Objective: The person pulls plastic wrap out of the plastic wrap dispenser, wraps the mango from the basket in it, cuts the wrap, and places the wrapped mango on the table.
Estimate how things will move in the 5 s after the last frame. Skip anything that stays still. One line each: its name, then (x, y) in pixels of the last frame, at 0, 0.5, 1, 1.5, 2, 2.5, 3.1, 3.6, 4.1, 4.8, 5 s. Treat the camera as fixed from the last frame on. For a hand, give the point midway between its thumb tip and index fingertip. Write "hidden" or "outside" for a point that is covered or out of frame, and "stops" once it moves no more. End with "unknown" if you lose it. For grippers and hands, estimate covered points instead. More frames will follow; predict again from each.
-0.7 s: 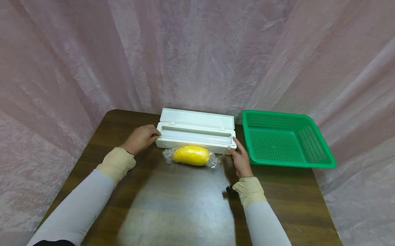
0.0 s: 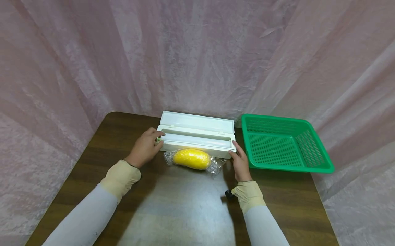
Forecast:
yellow mango in plastic wrap: (192, 159) (193, 159) (194, 160) (194, 160) (195, 160) (194, 160) (195, 160) (196, 159) (196, 161) (196, 167) (197, 167)
left hand: (163, 139) (188, 159) (193, 159) (192, 159) (192, 160) (190, 160) (190, 160) (191, 160) (191, 160) (197, 166) (198, 168)
right hand: (229, 145) (229, 146) (231, 146) (219, 155) (202, 162) (201, 162) (201, 161) (202, 160) (201, 161) (200, 168) (204, 166)

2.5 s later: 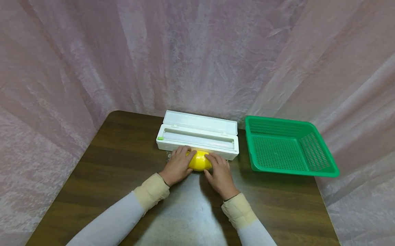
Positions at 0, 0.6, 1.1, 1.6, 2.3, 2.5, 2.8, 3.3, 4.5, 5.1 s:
yellow mango in plastic wrap: (197, 161) (197, 160) (198, 160) (198, 161) (198, 168) (199, 168) (198, 166) (199, 161) (206, 170) (203, 171)
left hand: (193, 161) (193, 160) (194, 160) (193, 160) (200, 167) (200, 168) (200, 167) (200, 161) (208, 170) (206, 171)
right hand: (203, 162) (204, 161) (204, 160) (204, 162) (202, 168) (206, 166) (224, 160) (225, 160) (211, 158) (210, 161)

